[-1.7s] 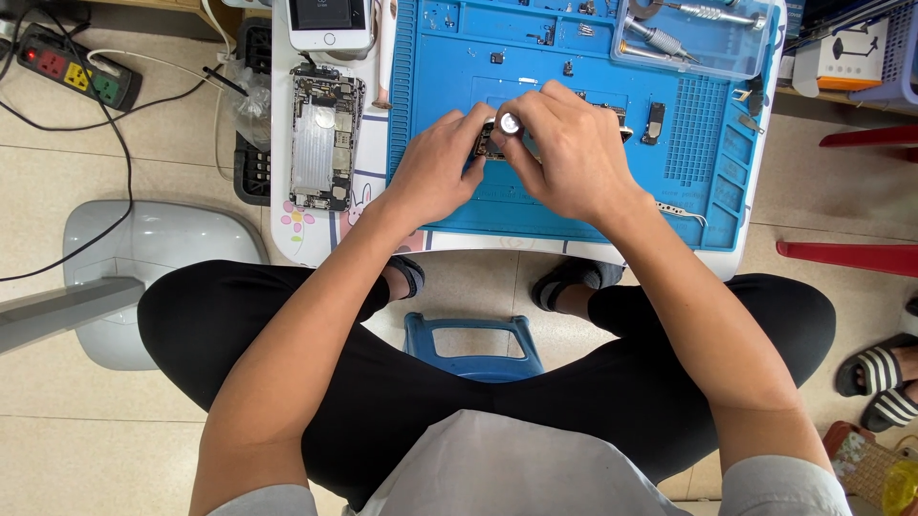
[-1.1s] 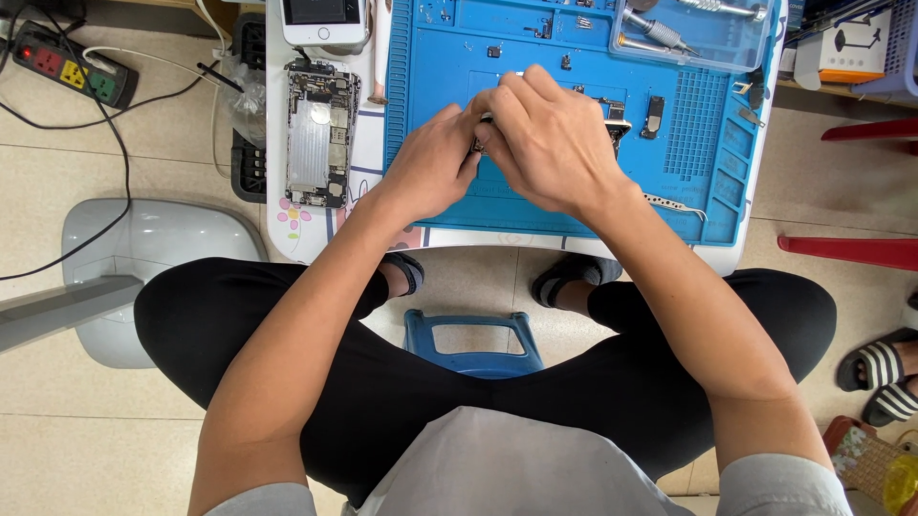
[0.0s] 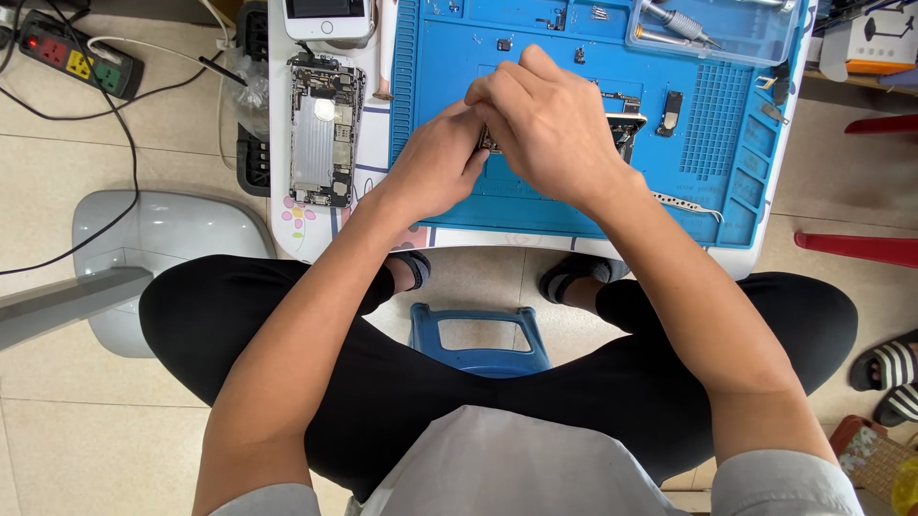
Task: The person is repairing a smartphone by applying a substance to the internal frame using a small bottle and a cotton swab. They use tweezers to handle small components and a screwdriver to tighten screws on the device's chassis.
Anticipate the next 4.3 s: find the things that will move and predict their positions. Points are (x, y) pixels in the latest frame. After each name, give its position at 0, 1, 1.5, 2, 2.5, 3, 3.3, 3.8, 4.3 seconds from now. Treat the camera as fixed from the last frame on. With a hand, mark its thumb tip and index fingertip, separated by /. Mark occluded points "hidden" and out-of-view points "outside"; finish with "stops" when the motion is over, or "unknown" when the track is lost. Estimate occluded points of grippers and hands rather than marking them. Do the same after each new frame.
gold smartphone rear housing: (562, 135) (565, 135) (562, 143) (564, 136) (628, 189) (606, 269) (606, 263) (600, 256) (585, 257)
silver precision screwdriver: hidden hidden hidden (738, 112) (774, 178) (681, 237) (678, 245) (686, 223) (685, 222)
left hand: (482, 152)/(481, 137) (485, 149)/(480, 139) (488, 148)/(485, 141) (497, 149)/(515, 95) (553, 166)/(583, 123) (626, 228)/(623, 197) (639, 216)/(638, 211) (634, 201)/(632, 200) (630, 206)/(636, 202)
right hand: (485, 92)/(484, 101) (495, 96)/(494, 106) (492, 105)/(501, 110) (771, 69)/(768, 95) (726, 158)/(723, 145) (629, 216)/(626, 223) (631, 216)/(626, 231) (646, 194)/(628, 193) (629, 209)/(620, 201)

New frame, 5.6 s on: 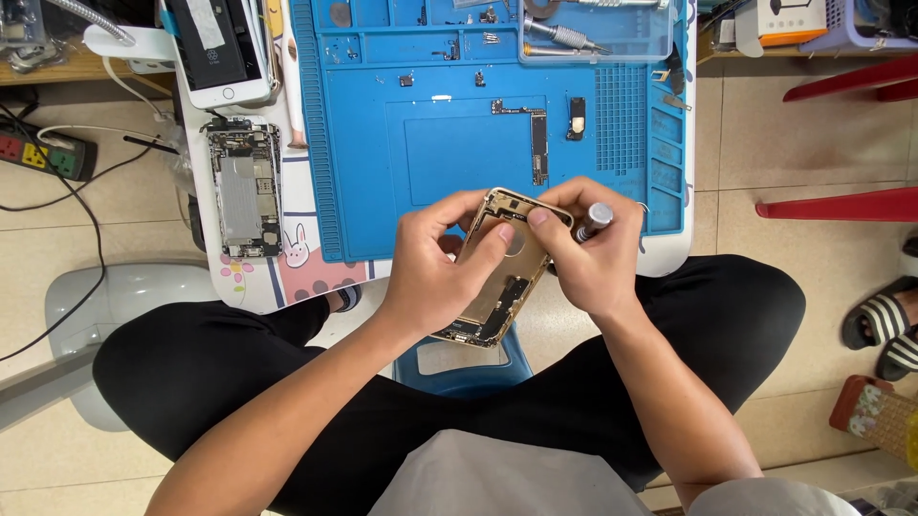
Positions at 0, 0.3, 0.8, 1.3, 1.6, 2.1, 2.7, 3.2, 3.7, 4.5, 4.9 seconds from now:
gold smartphone rear housing: (498, 268) (499, 270) (504, 268) (505, 260) (504, 260) (499, 261) (505, 257) (506, 249) (499, 241) (488, 233) (467, 224)
silver precision screwdriver: (594, 222) (597, 234) (600, 234) (603, 231) (599, 234) (596, 220) (603, 215) (608, 212) (602, 203) (597, 209) (573, 196)
left hand: (512, 227)/(517, 198) (494, 214)/(514, 203) (495, 210)/(515, 201) (497, 208)/(495, 191) (494, 205)/(495, 187) (492, 200)/(495, 181) (499, 206)/(499, 177) (497, 203)/(494, 186) (484, 194)/(484, 184) (469, 184)/(464, 170) (450, 180)/(444, 174)
right hand: (528, 209)/(527, 211) (535, 214)/(535, 219) (541, 215)/(544, 218) (546, 206)/(551, 212) (545, 209)/(551, 215) (543, 201)/(547, 209) (553, 196)/(554, 204) (555, 193)/(559, 200) (545, 188)/(544, 188) (542, 199)/(534, 171) (522, 189)/(510, 167)

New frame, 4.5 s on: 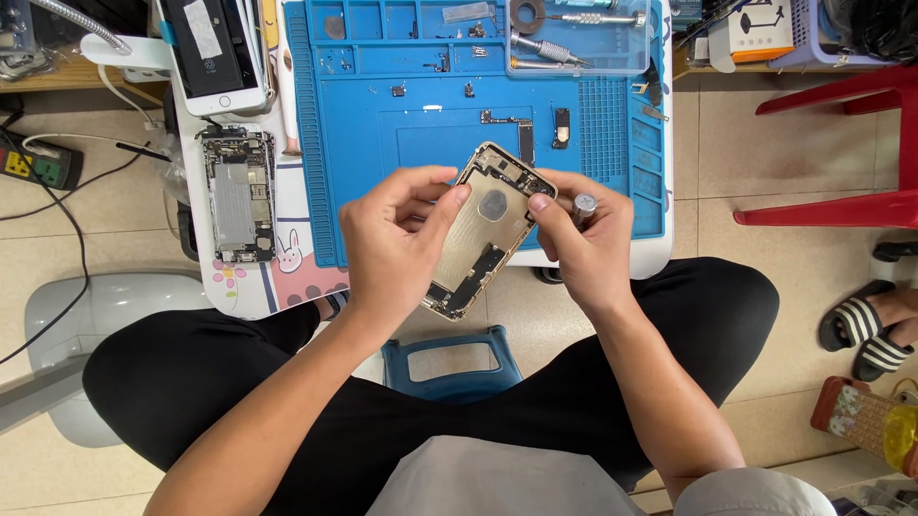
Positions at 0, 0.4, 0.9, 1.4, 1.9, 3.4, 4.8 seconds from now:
gold smartphone rear housing: (479, 232) (459, 224) (448, 236) (456, 248) (463, 250) (444, 229) (428, 225)
silver precision screwdriver: (582, 209) (560, 197) (530, 204) (539, 220) (540, 219) (585, 35) (585, 47)
left hand: (461, 185)/(456, 172) (443, 181)/(436, 176) (466, 205)/(455, 169) (478, 204)/(466, 213) (489, 210)/(467, 227) (448, 158)/(450, 155) (433, 155)/(390, 151)
right hand: (531, 200)/(522, 173) (512, 190)/(499, 170) (484, 201)/(473, 190) (490, 212)/(480, 203) (499, 217)/(490, 219) (586, 41)/(581, 23) (753, 354)/(806, 312)

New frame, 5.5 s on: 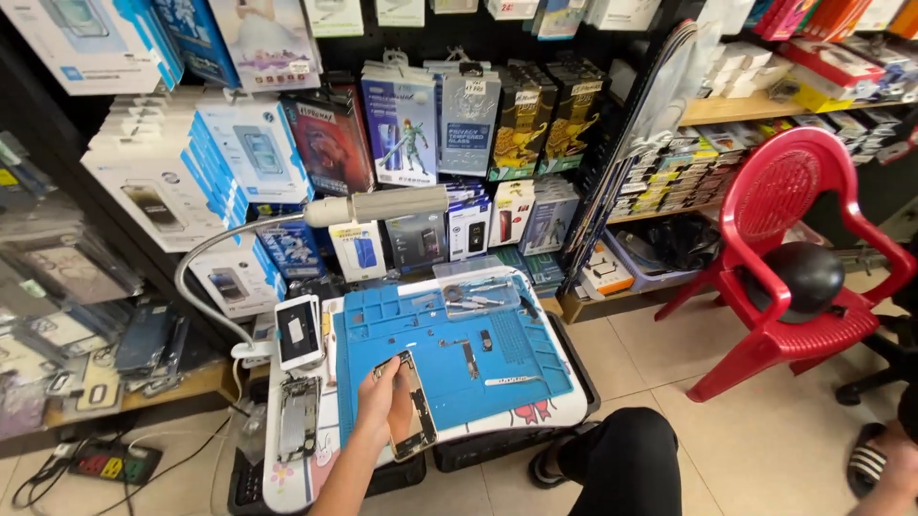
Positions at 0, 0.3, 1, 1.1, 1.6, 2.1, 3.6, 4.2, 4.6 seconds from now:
gold smartphone rear housing: (404, 406) (416, 403) (412, 397) (414, 395) (413, 401) (433, 389) (445, 381) (453, 393) (458, 380)
small thin metal pry blade: (531, 317) (531, 317) (531, 317) (531, 317) (531, 317) (531, 317) (537, 323) (486, 338) (470, 343)
left hand: (396, 358)/(375, 372) (406, 355)/(382, 369) (404, 351)/(400, 356) (405, 349)/(400, 354) (404, 353)/(386, 365) (425, 340)/(424, 353) (428, 363)/(429, 357) (437, 373)/(435, 372) (440, 364)/(445, 349)
right hand: (732, 434)/(743, 407) (556, 461)/(548, 430) (658, 406)/(622, 396) (671, 431)/(631, 417) (719, 378)/(653, 362) (443, 354)/(438, 349) (545, 326)/(547, 324) (492, 346)/(486, 332) (478, 340)/(471, 335)

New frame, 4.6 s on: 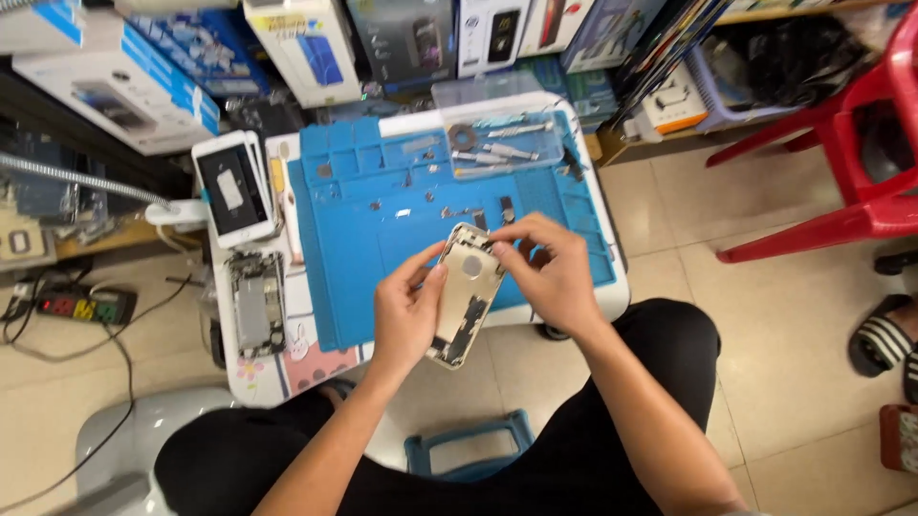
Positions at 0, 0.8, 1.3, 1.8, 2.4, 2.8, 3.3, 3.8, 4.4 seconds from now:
gold smartphone rear housing: (465, 295) (465, 306) (465, 307) (464, 308) (455, 304) (447, 321) (445, 327) (443, 326) (430, 290)
small thin metal pry blade: (486, 245) (466, 247) (465, 249) (464, 252) (479, 235) (453, 258) (449, 264) (449, 264) (477, 239)
left hand: (439, 267)/(447, 243) (446, 282)/(459, 256) (447, 284)/(458, 260) (446, 285)/(456, 263) (440, 280)/(448, 264) (439, 281)/(450, 271) (439, 285)/(449, 274) (441, 284)/(447, 277) (411, 259)/(416, 245)
right hand: (499, 241)/(489, 234) (489, 250)/(478, 243) (490, 250)/(479, 245) (483, 255)/(472, 252) (499, 236)/(492, 220) (473, 253)/(463, 249) (472, 258)/(461, 255) (472, 255)/(460, 254) (497, 240)/(478, 232)

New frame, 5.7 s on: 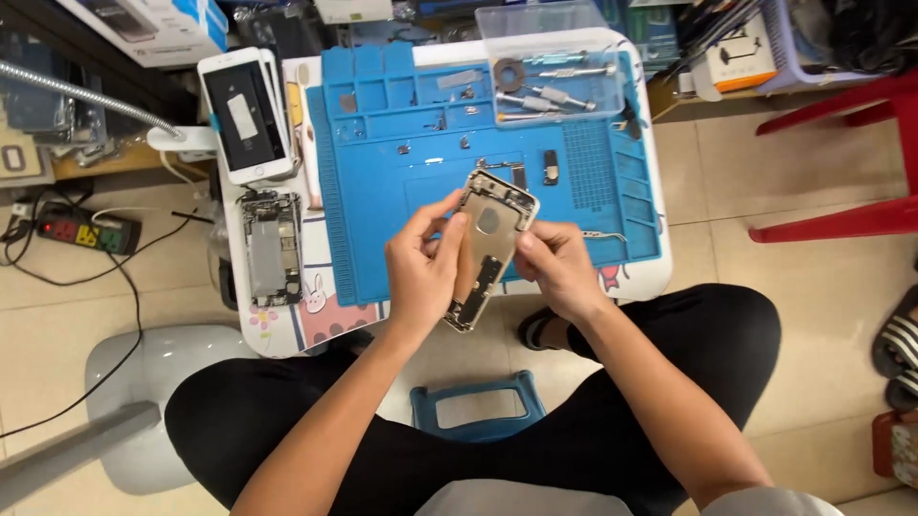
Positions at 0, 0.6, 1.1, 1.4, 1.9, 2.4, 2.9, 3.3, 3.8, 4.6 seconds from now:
gold smartphone rear housing: (483, 249) (477, 244) (444, 272) (446, 270) (462, 274) (459, 276) (467, 273) (467, 271) (463, 274) (458, 275)
left hand: (454, 218)/(455, 194) (452, 222)/(445, 194) (450, 219)/(445, 227) (446, 210)/(437, 231) (464, 221)/(453, 239) (473, 230)/(448, 245) (473, 226)/(450, 227) (452, 225)/(458, 219) (454, 226)/(455, 213) (443, 227)/(450, 244)
right hand: (517, 236)/(522, 266) (520, 221)/(519, 255) (479, 240)/(467, 255) (480, 236)/(468, 255) (488, 235)/(480, 253) (481, 239)/(477, 256) (491, 233)/(485, 251) (492, 235)/(491, 259) (489, 237)/(487, 258) (481, 242)/(483, 262)

